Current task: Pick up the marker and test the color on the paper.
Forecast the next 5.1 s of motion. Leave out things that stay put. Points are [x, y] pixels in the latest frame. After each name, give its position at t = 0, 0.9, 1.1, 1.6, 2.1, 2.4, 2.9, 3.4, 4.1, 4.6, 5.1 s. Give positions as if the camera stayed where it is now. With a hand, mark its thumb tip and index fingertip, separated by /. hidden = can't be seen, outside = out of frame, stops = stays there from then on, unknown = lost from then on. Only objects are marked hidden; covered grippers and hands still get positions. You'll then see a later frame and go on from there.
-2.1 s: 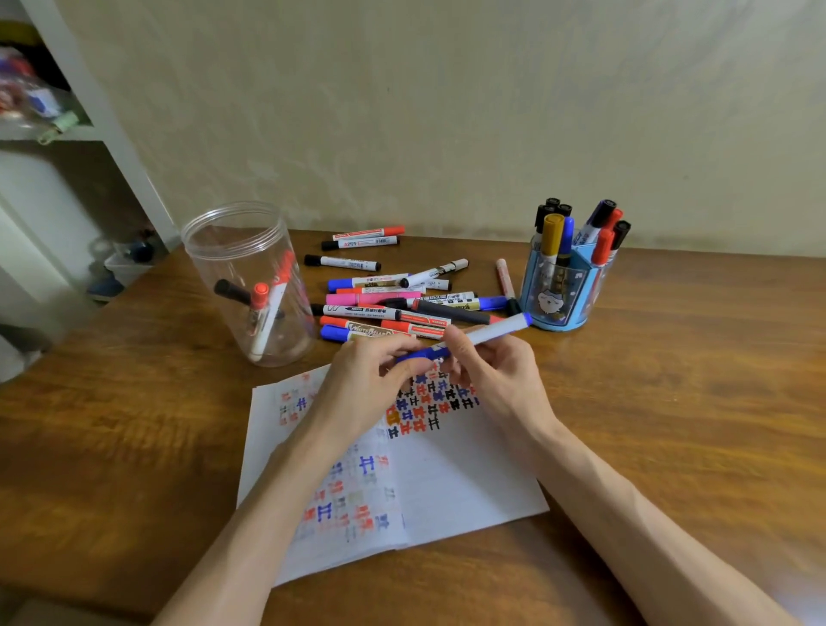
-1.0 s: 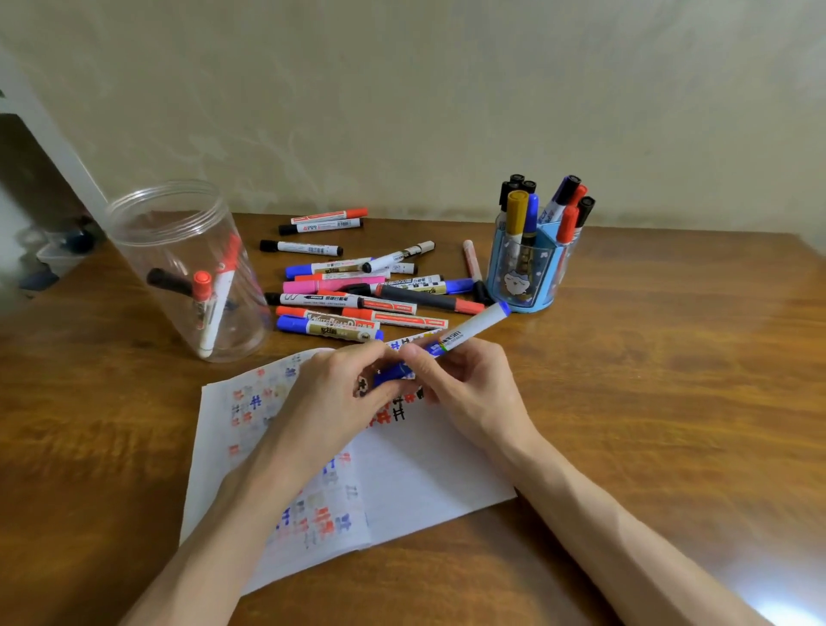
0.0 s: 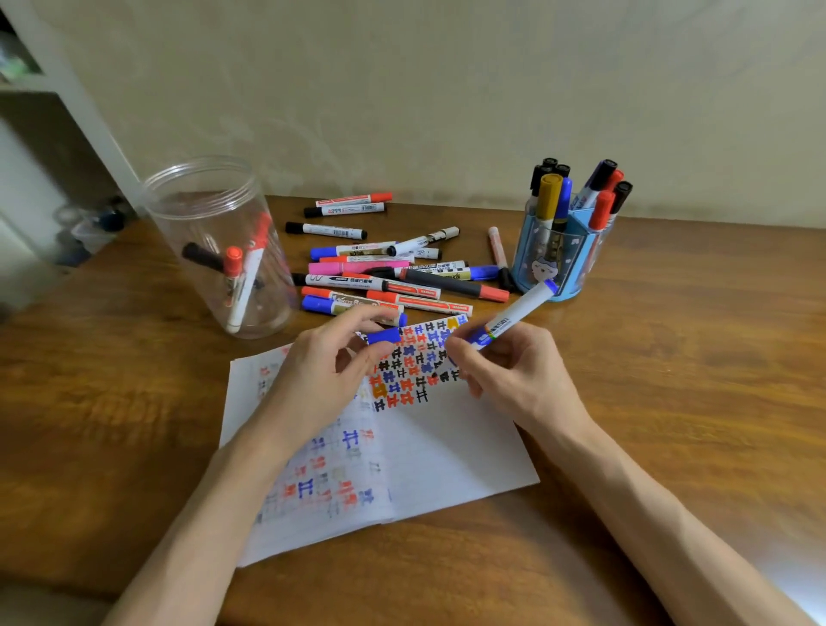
slim blue and white marker: [506, 319] [489, 333] [491, 333] [487, 336] [487, 335] [502, 328] [464, 338] [459, 345] [321, 348] outside hidden
left hand: [388, 346]/[400, 310] [385, 348]/[390, 324] [383, 348]/[389, 326] [384, 346]/[388, 323] [389, 352]/[392, 321] [398, 369]/[403, 339] [403, 368]/[408, 339] [402, 363]/[413, 334] [298, 309]/[305, 294] outside outside
right hand: [454, 339]/[455, 347] [438, 359]/[447, 366] [437, 357]/[444, 367] [433, 359]/[442, 368] [436, 362]/[445, 369] [448, 337]/[452, 341] [439, 342]/[431, 346] [434, 353]/[421, 349] [384, 394]/[375, 367] [182, 429]/[162, 412] [82, 490]/[56, 481]

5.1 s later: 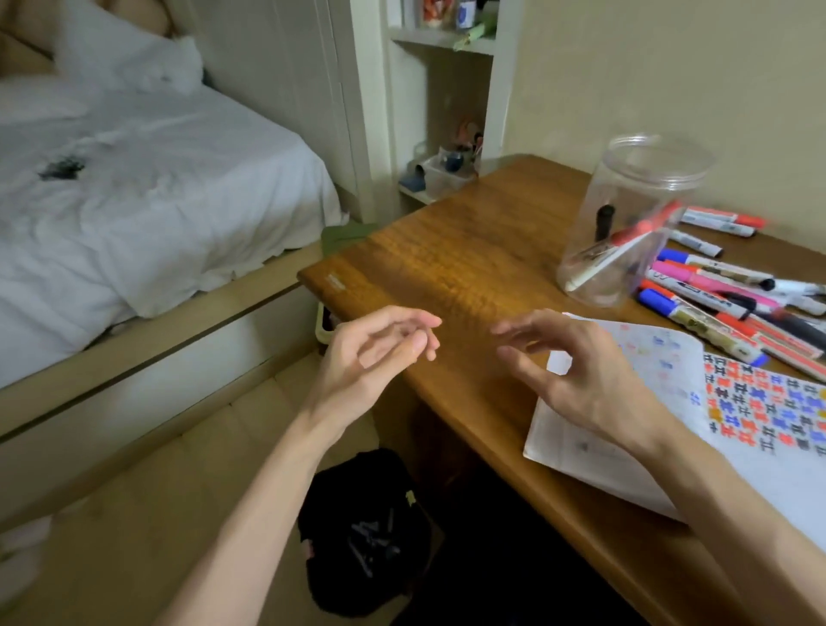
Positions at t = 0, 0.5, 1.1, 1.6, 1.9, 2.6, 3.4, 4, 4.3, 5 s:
thick blue-capped marker with gold label: [702, 328] [702, 328] [702, 333] [824, 368] outside outside outside outside outside outside
left hand: [427, 338]/[439, 328] [626, 350]/[638, 344] [750, 356]/[763, 329] outside outside outside outside outside outside outside
right hand: [506, 350]/[496, 335] [703, 378]/[690, 360] outside/[822, 392] outside outside outside outside outside outside outside

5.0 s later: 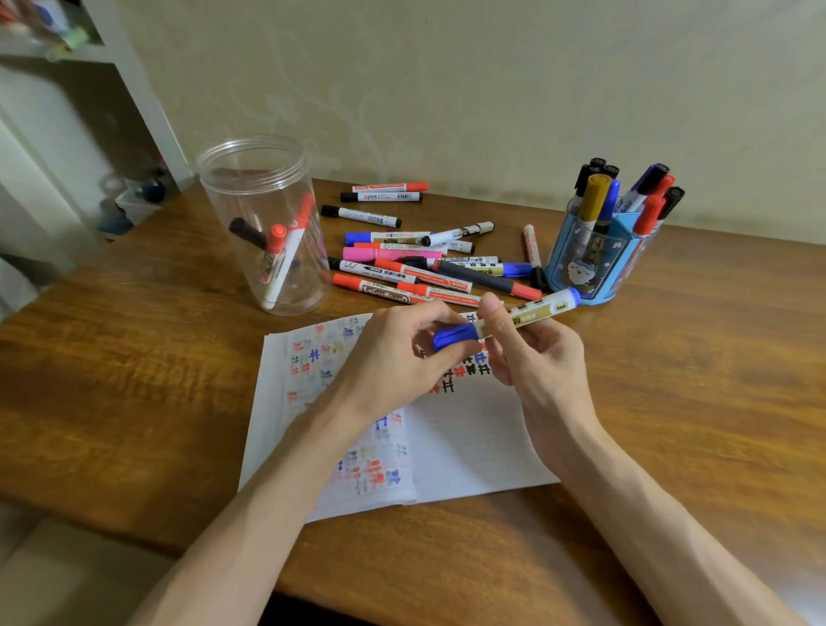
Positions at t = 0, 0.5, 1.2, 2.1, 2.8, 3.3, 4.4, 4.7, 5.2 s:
thick blue-capped marker with gold label: [507, 319] [516, 318] [515, 324] [500, 319] [499, 329] [561, 307] [515, 339] stops
left hand: [471, 344]/[470, 332] [469, 333]/[460, 364] [472, 336]/[467, 365] [459, 344]/[454, 347] [461, 343]/[457, 365] [417, 332]/[417, 330] [418, 357]/[415, 346] stops
right hand: [488, 300]/[479, 330] [496, 303]/[482, 338] [502, 302]/[487, 340] [484, 298]/[471, 334] [483, 313]/[472, 344] [524, 299]/[516, 327] [470, 351]/[477, 355] [475, 346]/[484, 359] [474, 347]/[486, 359]

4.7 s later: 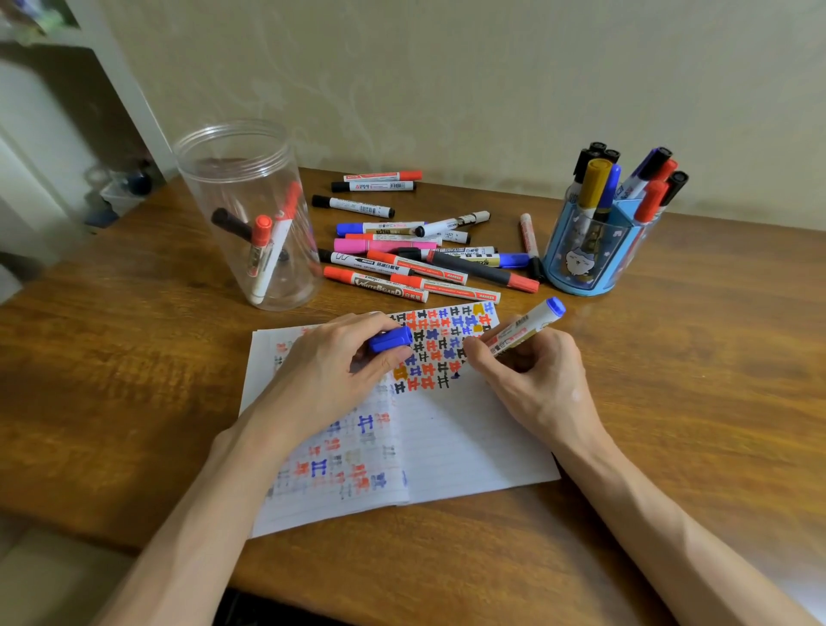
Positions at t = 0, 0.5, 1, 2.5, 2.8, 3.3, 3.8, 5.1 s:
thick blue-capped marker with gold label: [516, 332] [516, 331] [509, 334] [490, 322] [460, 340] [458, 350] [436, 335] [252, 174]
left hand: [409, 354]/[405, 346] [409, 354]/[405, 344] [410, 353]/[404, 343] [416, 356]/[416, 325] [412, 351]/[418, 324] [410, 348]/[416, 325] [401, 339]/[401, 318] [235, 109]/[211, 48]
right hand: [469, 340]/[478, 354] [468, 342]/[480, 354] [464, 344]/[472, 353] [474, 319]/[460, 326] [473, 339]/[453, 337] [462, 350]/[447, 342] [458, 348]/[448, 327] [413, 309]/[404, 286]

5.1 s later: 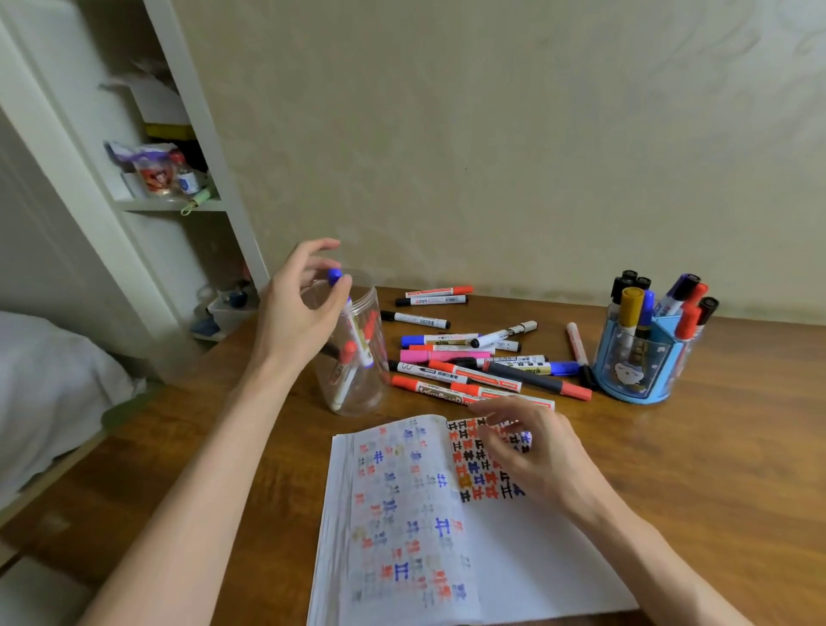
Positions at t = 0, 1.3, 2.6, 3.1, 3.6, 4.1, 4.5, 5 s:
thick blue-capped marker with gold label: [352, 319] [375, 368] stops
red-capped whiteboard marker: [435, 391] [510, 409] [585, 440] [567, 438] [578, 444] [573, 436] [573, 438] [610, 439]
left hand: [348, 279]/[336, 243] [514, 422]/[521, 398] [541, 455]/[547, 470] [532, 457]/[534, 468] [539, 458]/[542, 488] [537, 457]/[539, 439] [535, 449]/[540, 446] [517, 440]/[519, 427]
right hand: [480, 427]/[470, 405] [528, 406]/[526, 403] [574, 430]/[559, 447] [551, 427]/[543, 454] [560, 434]/[549, 458] [557, 425]/[547, 447] [555, 425]/[548, 454] [570, 433]/[570, 448]

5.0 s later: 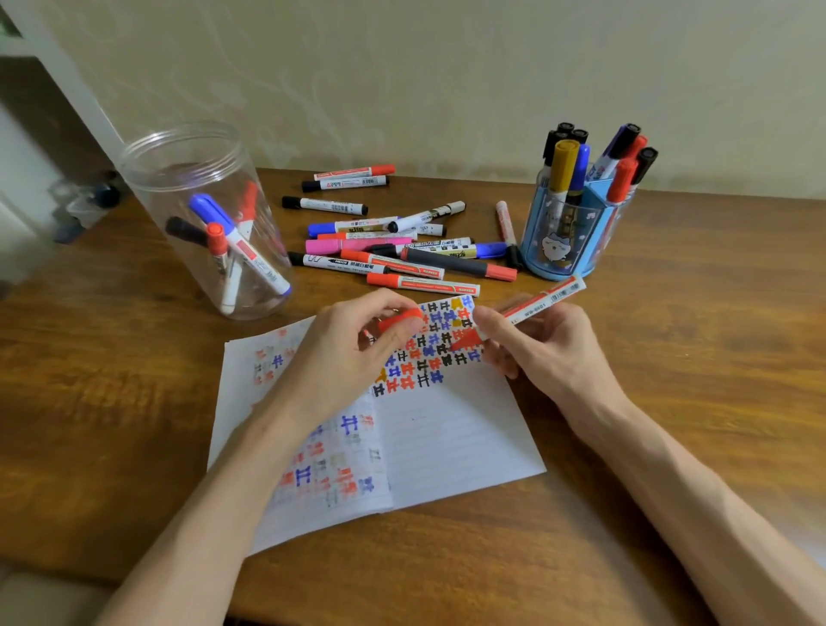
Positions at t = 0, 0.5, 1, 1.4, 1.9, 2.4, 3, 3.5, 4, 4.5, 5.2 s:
red-capped whiteboard marker: [523, 311] [502, 321] [498, 322] [501, 322] [501, 323] [502, 320] [517, 309] [479, 324] [477, 325] [475, 325] [395, 296]
left hand: [420, 321]/[426, 308] [415, 330]/[416, 315] [414, 332]/[413, 318] [412, 333]/[413, 317] [413, 334]/[414, 319] [414, 335]/[414, 317] [413, 356]/[413, 322] [424, 352]/[427, 325] [418, 346]/[427, 325] [422, 341]/[435, 320] [377, 276]/[378, 255]
right hand: [479, 308]/[480, 324] [461, 337]/[464, 337] [455, 343]/[461, 333] [457, 342]/[460, 338] [459, 341]/[463, 337] [462, 337]/[465, 336] [472, 324]/[473, 323] [457, 342]/[456, 330] [460, 324]/[450, 354] [456, 325]/[447, 344] [442, 343]/[438, 304]

